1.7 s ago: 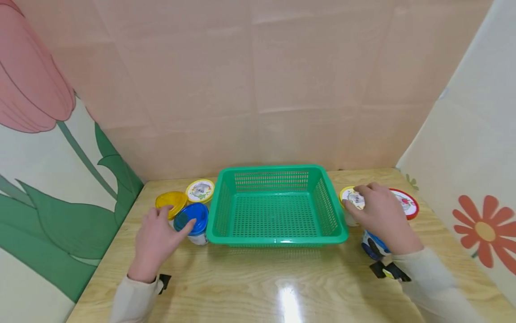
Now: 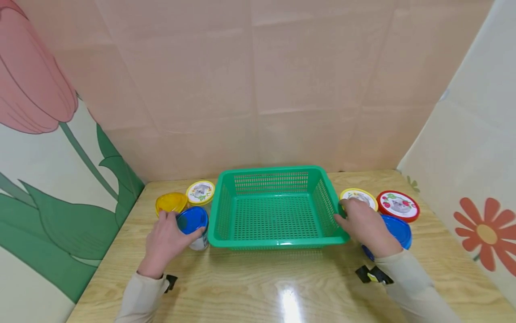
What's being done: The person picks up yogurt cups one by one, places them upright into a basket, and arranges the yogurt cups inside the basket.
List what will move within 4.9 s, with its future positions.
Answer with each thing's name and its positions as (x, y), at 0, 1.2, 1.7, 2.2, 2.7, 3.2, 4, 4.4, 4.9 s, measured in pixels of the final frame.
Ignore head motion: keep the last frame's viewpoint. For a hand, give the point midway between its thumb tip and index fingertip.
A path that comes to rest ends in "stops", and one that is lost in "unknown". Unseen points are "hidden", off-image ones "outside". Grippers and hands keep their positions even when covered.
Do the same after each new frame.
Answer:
yogurt cup with blue lid: (194, 226) (185, 208) (186, 199) (194, 190) (205, 179) (220, 173) (237, 176) (241, 180) (243, 186)
left hand: (199, 223) (187, 206) (189, 198) (195, 186) (207, 176) (222, 168) (240, 172) (246, 175) (248, 178)

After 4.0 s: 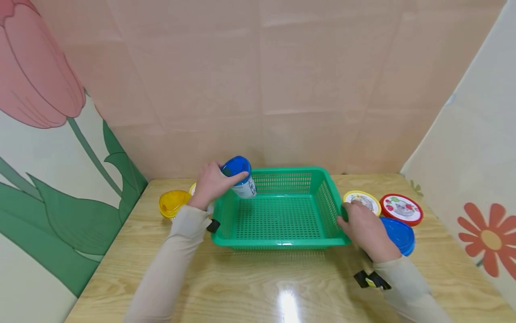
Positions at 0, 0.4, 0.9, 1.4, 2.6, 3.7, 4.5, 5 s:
yogurt cup with blue lid: (240, 176) (244, 180) (245, 186) (244, 189) stops
left hand: (243, 171) (249, 175) (251, 178) (251, 182) (252, 183) (251, 187) (231, 183) (186, 191)

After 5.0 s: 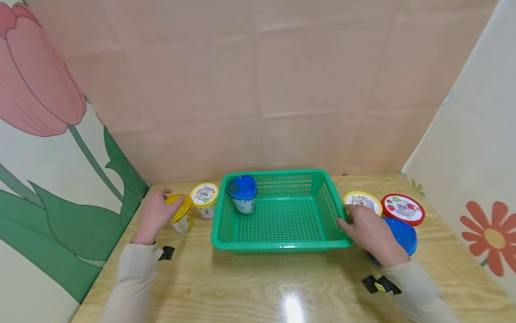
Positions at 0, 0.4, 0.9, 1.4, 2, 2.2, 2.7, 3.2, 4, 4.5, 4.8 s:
yogurt cup with solid yellow lid: (181, 214) (181, 214) (181, 214) (182, 213) (182, 214) (182, 214) (182, 214) (185, 211) (188, 204) (191, 200) (192, 197)
left hand: (186, 195) (177, 204) (180, 205) (183, 207) (184, 207) (183, 207) (185, 207) (187, 204) (190, 199) (191, 194) (191, 191)

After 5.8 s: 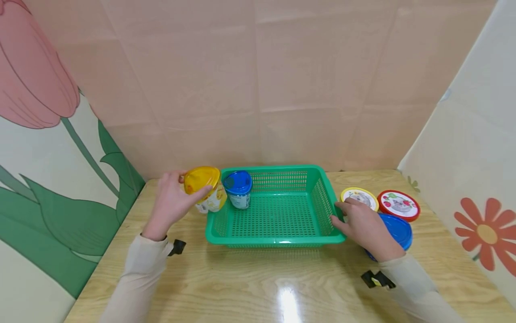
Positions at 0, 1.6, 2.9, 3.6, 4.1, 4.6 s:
yogurt cup with solid yellow lid: (206, 188) (226, 200) (233, 209) (237, 211) stops
left hand: (208, 181) (230, 190) (238, 202) (240, 206) (241, 211) (243, 210)

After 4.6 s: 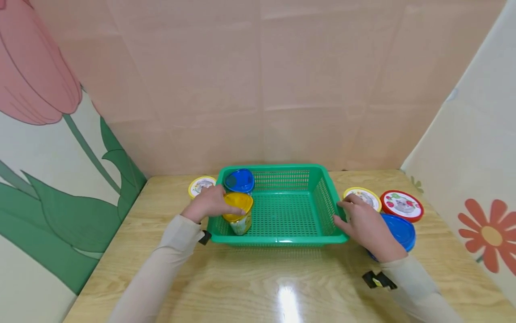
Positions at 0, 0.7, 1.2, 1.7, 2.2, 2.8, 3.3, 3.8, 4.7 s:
left hand: (244, 209) (246, 207) (246, 208) (245, 197) (221, 181) (210, 186) (212, 188) stops

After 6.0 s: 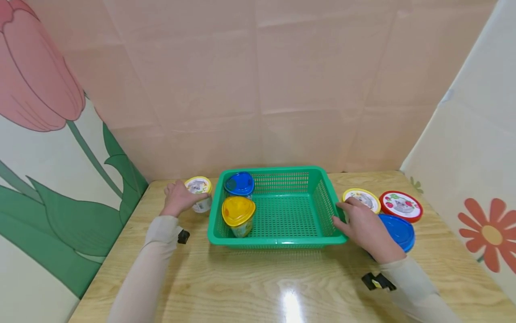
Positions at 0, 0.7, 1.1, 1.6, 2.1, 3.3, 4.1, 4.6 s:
yogurt cup with yellow-rimmed white cartoon lid: (200, 194) (199, 186) (200, 182) (201, 179) (202, 176) (214, 169) (233, 166) (245, 165)
left hand: (206, 192) (206, 186) (206, 181) (207, 179) (208, 177) (220, 169) (239, 165) (251, 164)

